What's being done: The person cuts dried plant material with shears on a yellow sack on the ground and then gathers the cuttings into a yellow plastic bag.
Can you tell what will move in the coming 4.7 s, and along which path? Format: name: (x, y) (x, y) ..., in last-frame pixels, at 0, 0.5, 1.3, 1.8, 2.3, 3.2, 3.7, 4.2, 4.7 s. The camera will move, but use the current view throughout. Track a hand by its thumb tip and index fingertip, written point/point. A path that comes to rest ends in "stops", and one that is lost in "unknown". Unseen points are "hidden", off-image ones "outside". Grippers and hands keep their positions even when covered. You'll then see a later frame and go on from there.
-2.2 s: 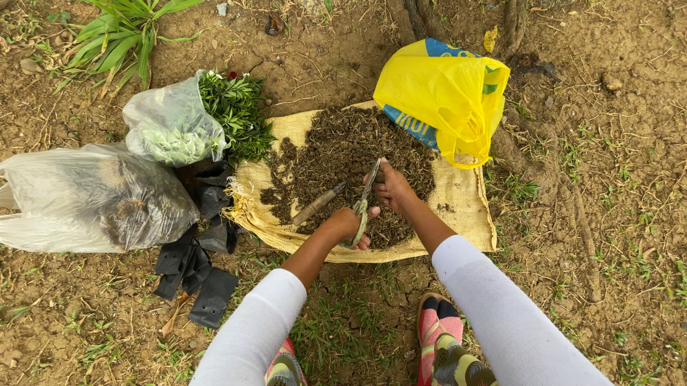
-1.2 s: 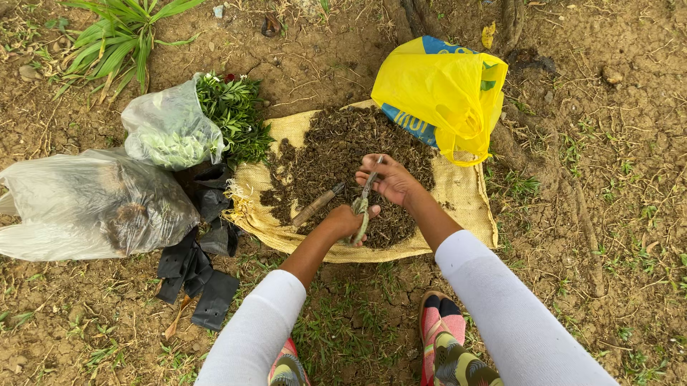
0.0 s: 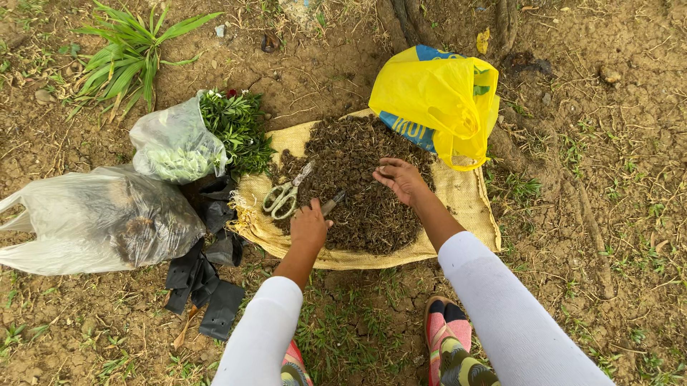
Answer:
knife with wooden handle: (327, 206) (329, 196) (394, 220) (380, 172) (388, 196) (397, 198) (406, 178) (412, 149) (406, 185)
dark clump of dried plant material: (388, 175) hidden hidden (385, 174) (387, 170) (395, 167) (392, 162) (397, 156) (397, 162)
left hand: (331, 220)/(313, 205) (322, 218)/(309, 222) (398, 237)/(388, 239) (390, 212)/(377, 219) (389, 223)/(377, 230) (403, 222)/(392, 230) (405, 222)/(393, 225) (409, 211)/(392, 204) (415, 216)/(404, 236)
right hand: (381, 165)/(379, 160) (394, 162)/(388, 163) (416, 174)/(383, 181) (409, 162)/(376, 167) (404, 156)/(382, 157) (405, 155)/(397, 156) (402, 150)/(391, 149) (407, 143)/(396, 144) (409, 148)/(398, 153)

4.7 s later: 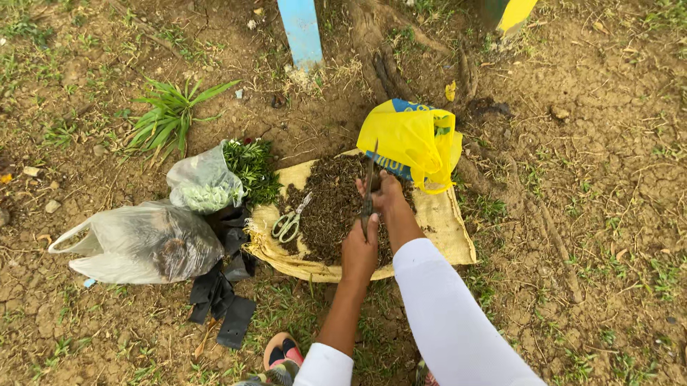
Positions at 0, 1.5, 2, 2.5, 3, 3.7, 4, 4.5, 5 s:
knife with wooden handle: (369, 193) (358, 192) (361, 174) (346, 183) (353, 196) (313, 206) stops
dark clump of dried plant material: (375, 182) (367, 180) (372, 175) (375, 183) (366, 185) (355, 196) stops
left hand: (376, 214)/(372, 231) (363, 213)/(355, 218) (367, 204)/(354, 200) (355, 204)/(345, 210) (358, 225)/(353, 226) (348, 189)/(348, 205) (347, 186)/(358, 198) (359, 196)/(349, 200) (342, 190)/(350, 202)
right hand: (383, 171)/(374, 175) (374, 175)/(364, 176) (378, 169)/(370, 165) (378, 170)/(371, 173) (371, 174)/(364, 175) (347, 179)/(347, 192) (350, 180)/(353, 190) (351, 173)/(361, 184) (351, 176)/(351, 189)

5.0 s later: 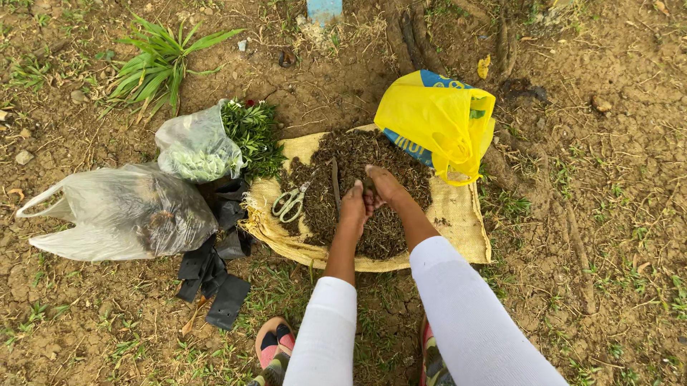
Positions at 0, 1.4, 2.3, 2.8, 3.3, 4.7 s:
scissors with pale green handles: (292, 200) (328, 221) (351, 215) (328, 196) (340, 209) (347, 217)
dark clump of dried plant material: (369, 191) hidden (394, 190) (393, 187) (394, 185) (382, 196)
left hand: (358, 183)/(366, 198) (336, 246)/(333, 236) (361, 239)/(352, 243) (343, 224)/(337, 213) (354, 220)/(340, 231) (363, 216)/(350, 239)
right hand: (369, 168)/(367, 181) (380, 186)/(377, 181) (391, 178)/(389, 172) (387, 177)/(383, 170) (389, 174)/(390, 171) (374, 185)/(375, 184)

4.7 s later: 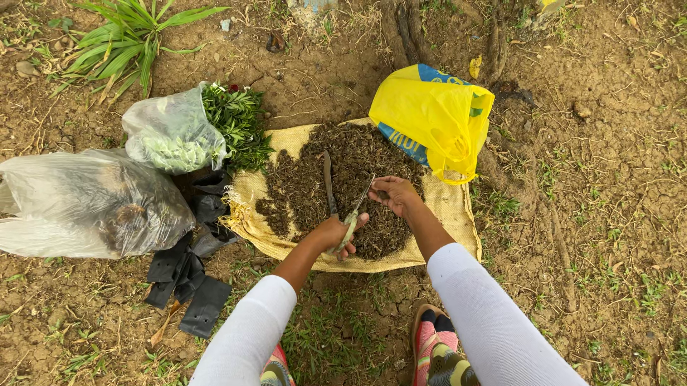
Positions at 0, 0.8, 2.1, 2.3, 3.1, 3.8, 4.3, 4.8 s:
dark clump of dried plant material: (382, 194) (379, 198) (384, 180) (379, 178) stops
left hand: (366, 215)/(349, 240) (368, 218)/(353, 245) (360, 215)/(336, 240) (367, 220)/(339, 239) (365, 213)/(340, 238) (365, 221)/(336, 229) (369, 220)/(343, 242) (365, 222)/(339, 233)
right hand: (374, 183)/(374, 182) (373, 186)/(373, 185) (388, 169)/(384, 173) (384, 168)/(382, 171) (381, 170)/(380, 168) (376, 176)/(373, 173) (380, 174)/(378, 176) (381, 174)/(377, 175)

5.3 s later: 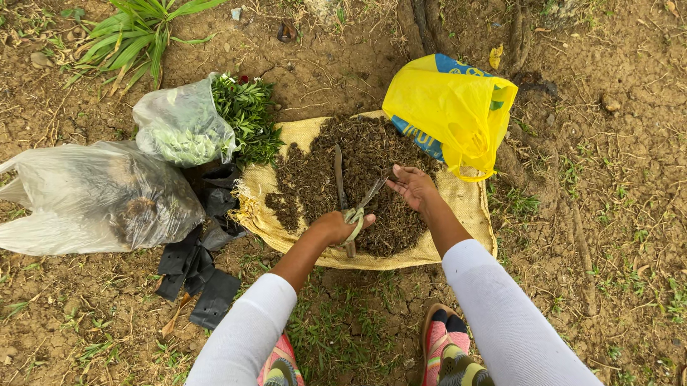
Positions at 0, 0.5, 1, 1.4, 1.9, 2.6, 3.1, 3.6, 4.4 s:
left hand: (376, 218)/(346, 237) (378, 221)/(346, 223) (374, 221)/(349, 225) (375, 217)/(349, 239) (373, 221)/(350, 230) (374, 217)/(353, 237) (368, 216)/(352, 236) (364, 214)/(341, 237) (360, 213)/(335, 235)
right hand: (396, 168)/(398, 169) (392, 168)/(393, 172) (389, 169)/(389, 171) (387, 167)/(387, 173) (385, 171)/(383, 178) (392, 170)/(385, 171) (392, 168)/(386, 173) (386, 191)/(382, 178) (393, 190)/(406, 188)

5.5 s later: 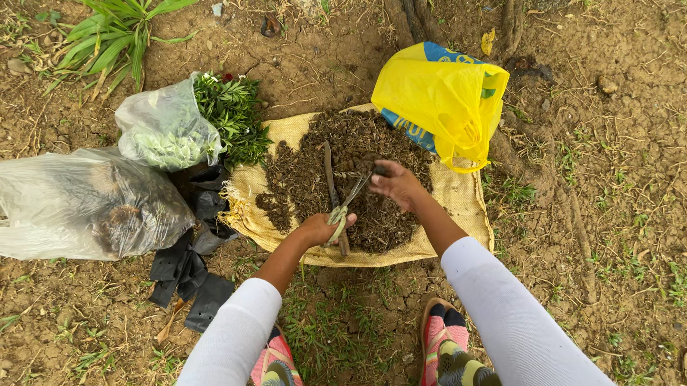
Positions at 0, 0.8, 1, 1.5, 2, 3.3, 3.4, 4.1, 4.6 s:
left hand: (353, 217)/(335, 238) (351, 215)/(338, 235) (355, 215)/(340, 239) (358, 218)/(344, 241) (363, 218)/(347, 240) (368, 215)/(357, 239) (357, 208)/(346, 237) (349, 208)/(333, 234) (350, 208)/(326, 232)
right hand: (374, 180)/(374, 165) (372, 178)/(381, 166) (370, 176)/(370, 167) (373, 175)/(374, 167) (370, 177)/(371, 173) (369, 175)/(372, 172) (374, 175)/(377, 169) (384, 170)/(378, 165) (377, 179)/(373, 165)

